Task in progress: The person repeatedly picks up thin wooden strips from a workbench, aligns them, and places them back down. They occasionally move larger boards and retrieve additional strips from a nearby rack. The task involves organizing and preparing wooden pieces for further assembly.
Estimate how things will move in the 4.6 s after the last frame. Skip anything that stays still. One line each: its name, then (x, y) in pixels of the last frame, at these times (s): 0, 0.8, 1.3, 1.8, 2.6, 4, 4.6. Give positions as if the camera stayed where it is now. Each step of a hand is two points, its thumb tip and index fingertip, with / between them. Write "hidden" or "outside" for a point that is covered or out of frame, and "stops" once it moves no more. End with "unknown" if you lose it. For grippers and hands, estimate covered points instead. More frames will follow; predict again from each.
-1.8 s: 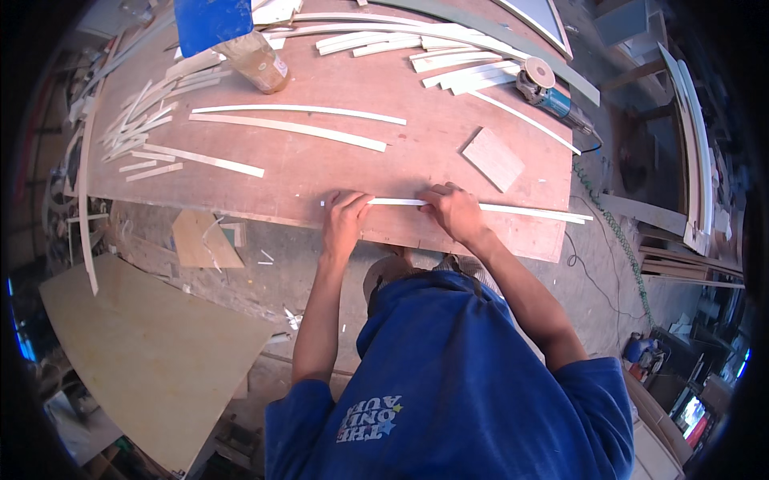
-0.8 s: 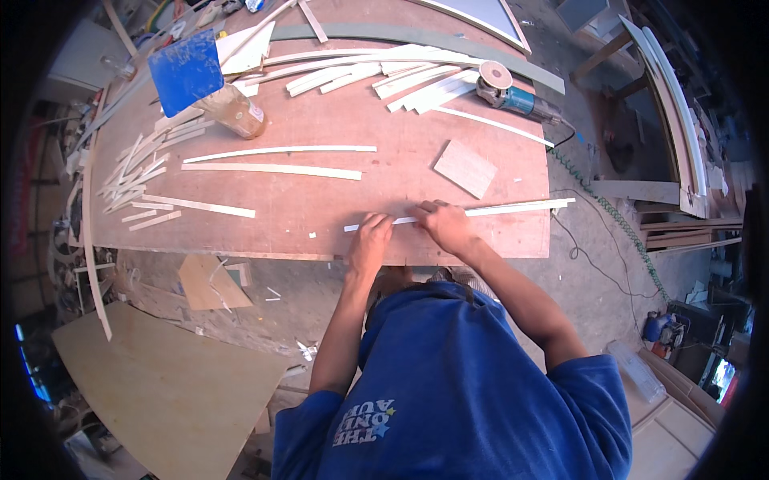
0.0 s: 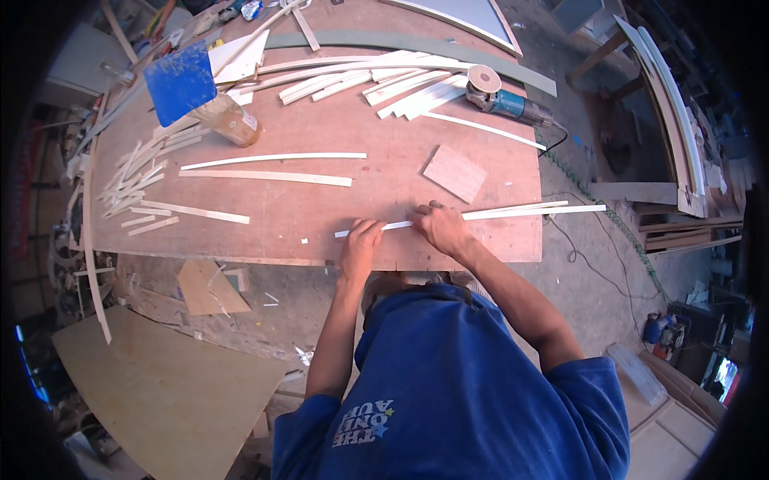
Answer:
left hand: (380, 232)/(382, 223) (399, 228)/(398, 220) (402, 230)/(400, 216) (426, 223)/(425, 216) (446, 224)/(447, 214) (499, 214)/(505, 198) (498, 213)/(502, 203)
right hand: (418, 225)/(416, 221) (444, 220)/(443, 215) (442, 220)/(439, 216) (458, 219)/(455, 215) (464, 219)/(460, 212) (525, 208)/(524, 202) (554, 206)/(552, 198)

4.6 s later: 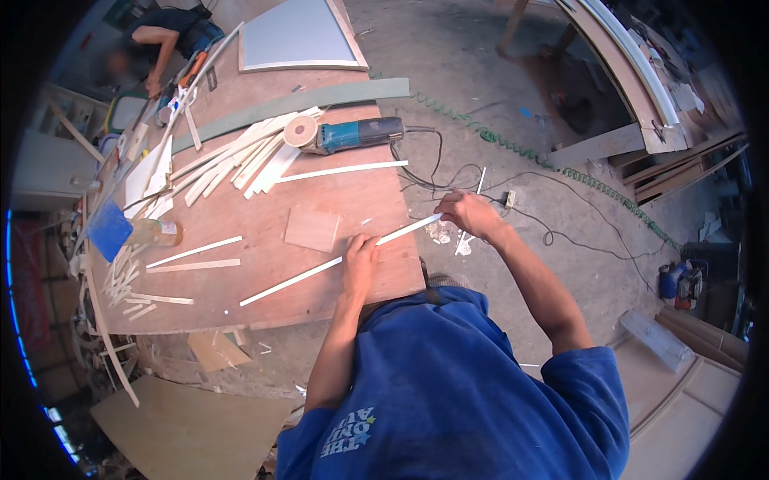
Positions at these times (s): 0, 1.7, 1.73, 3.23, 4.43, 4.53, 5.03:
thin wooden strip with white facing: (340, 260) (334, 258) (334, 259) (329, 283) (333, 271) (337, 264) (332, 272)
left hand: (377, 249)/(378, 238) (257, 298)/(242, 293) (259, 297)/(245, 292) (312, 302)/(312, 290) (331, 314)/(325, 299) (331, 316)/(329, 306) (278, 313)/(279, 303)
right hand: (444, 220)/(439, 212) (455, 209)/(451, 202) (456, 208)/(451, 202) (386, 226)/(387, 218) (340, 216)/(339, 205) (345, 211)/(342, 199) (357, 205)/(353, 197)

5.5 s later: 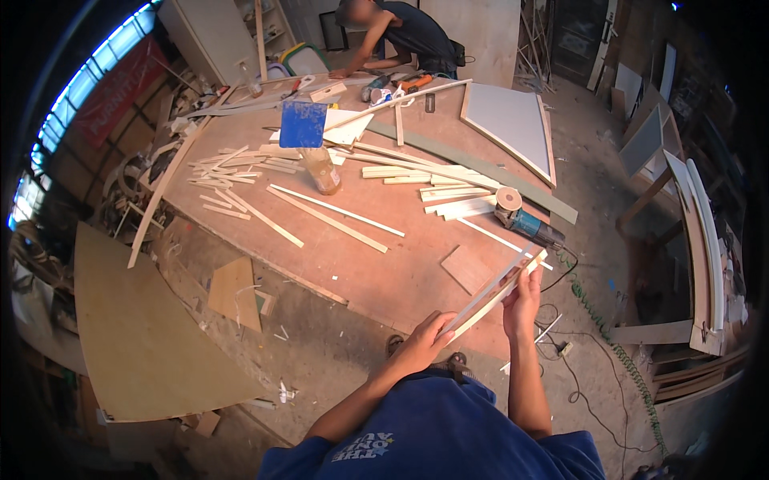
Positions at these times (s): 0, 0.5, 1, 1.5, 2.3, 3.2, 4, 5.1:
thin wooden strip with white facing: (493, 300) (495, 250) (486, 260) (494, 282) (537, 442) (432, 305) (428, 308) hidden
left hand: (454, 332)/(455, 313) (438, 304)/(436, 282) (422, 302)/(421, 298) (373, 258)/(373, 256) (502, 310)/(510, 291) (354, 284)/(356, 279) (401, 325)/(406, 301) (536, 376)/(534, 374)
right hand: (522, 271)/(517, 265) (470, 261)/(472, 255) (463, 267)/(464, 263) (507, 266)/(506, 264) (571, 475)/(574, 471) (521, 322)/(524, 323) (512, 344)/(520, 335) (549, 448)/(547, 447)

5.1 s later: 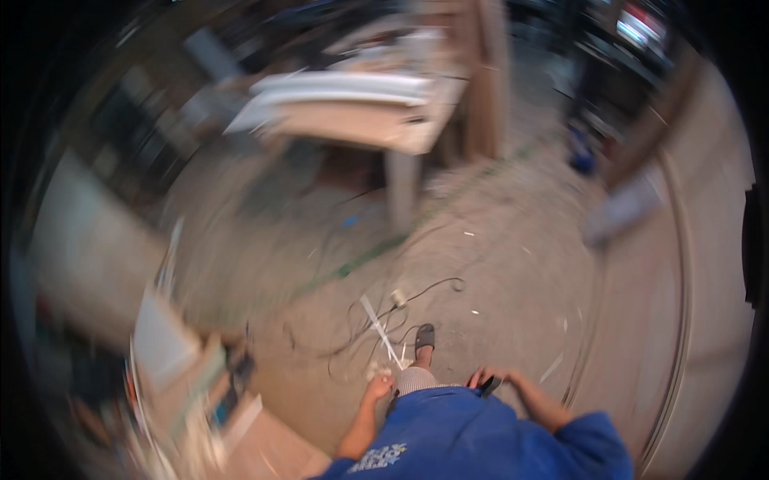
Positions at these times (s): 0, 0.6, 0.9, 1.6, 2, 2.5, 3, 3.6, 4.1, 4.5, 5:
large pale plywood sheet: hidden hidden hidden (681, 102) (681, 102) (681, 102) (681, 102) (697, 119) (717, 126) (713, 130) (721, 148)
left hand: (398, 380)/(398, 377) (420, 260)/(418, 260) (470, 215)/(468, 216) (502, 132)/(504, 135) (550, 129)/(548, 132) (589, 130)/(587, 132) (632, 128)/(634, 124) (639, 137)/(641, 136) (663, 127)/(670, 135) stops
right hand: (479, 389)/(476, 393) (668, 131)/(679, 127) (659, 81)/(666, 75) (597, 92)/(594, 92) (624, 110)/(621, 112) (642, 143)/(642, 143) (644, 147)/(642, 152) (650, 151)/(651, 157) (655, 153)/(657, 160) (655, 151)/(657, 157) (650, 156)/(655, 161)

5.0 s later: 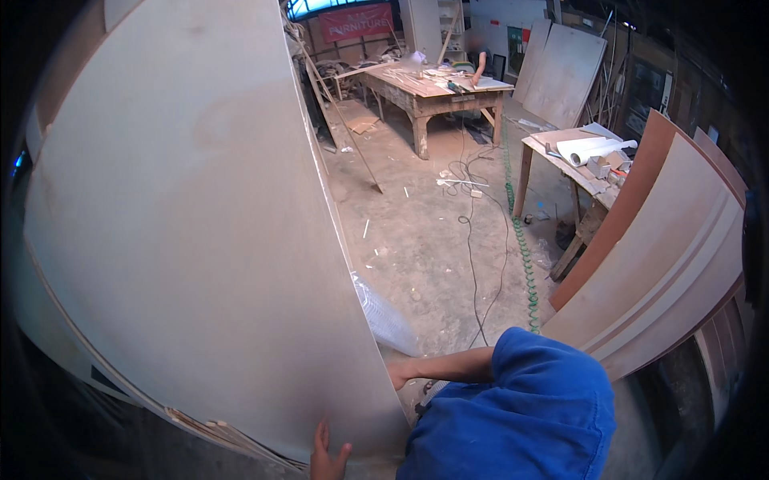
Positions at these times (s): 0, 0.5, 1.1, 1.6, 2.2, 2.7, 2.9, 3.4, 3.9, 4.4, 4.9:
large pale plywood sheet: (198, 234) (215, 265) (187, 274) (198, 261) (199, 266) (205, 267) (189, 273) (219, 337) (164, 419) stops
left hand: (346, 439)/(328, 420) (344, 450)/(310, 421) (336, 439)/(305, 411) (338, 434)/(307, 407) (329, 445)/(301, 418) (355, 479)/(341, 462) outside outside outside outside outside
right hand: (379, 393)/(363, 390) (396, 372)/(390, 371) (414, 357)/(407, 353) (412, 355)/(405, 352) (410, 353)/(401, 352) (422, 361)/(413, 361) (408, 354)/(404, 356) (453, 303)/(465, 293) (321, 401)/(355, 399) (333, 389)/(368, 398) (324, 415)/(348, 408)

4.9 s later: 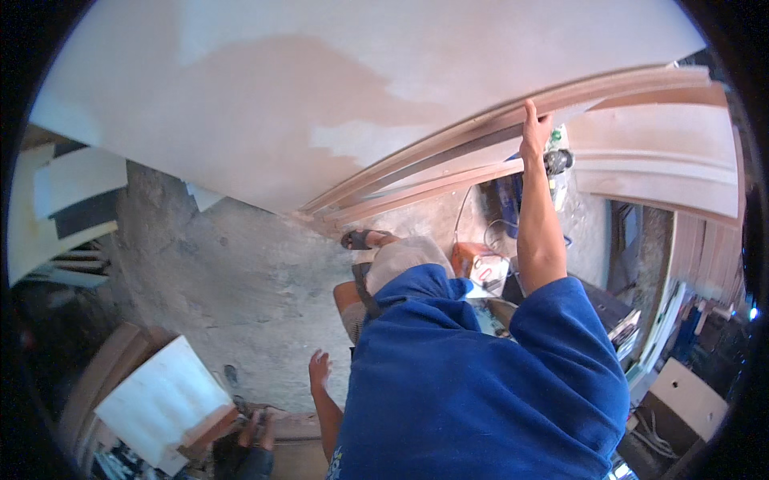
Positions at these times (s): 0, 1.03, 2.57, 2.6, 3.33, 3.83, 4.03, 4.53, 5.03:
left hand: (325, 353)/(319, 349) (258, 137)/(221, 121) (140, 272)/(143, 273) (136, 267)/(138, 267) (100, 115)/(105, 109) (115, 72)/(122, 69) (127, 44)/(134, 42) outside (166, 6)/(173, 5)
right hand: (527, 100)/(537, 100) (225, 134)/(228, 91) (80, 180)/(77, 170) (80, 173)/(78, 164) (152, 80)/(158, 77) outside outside outside outside

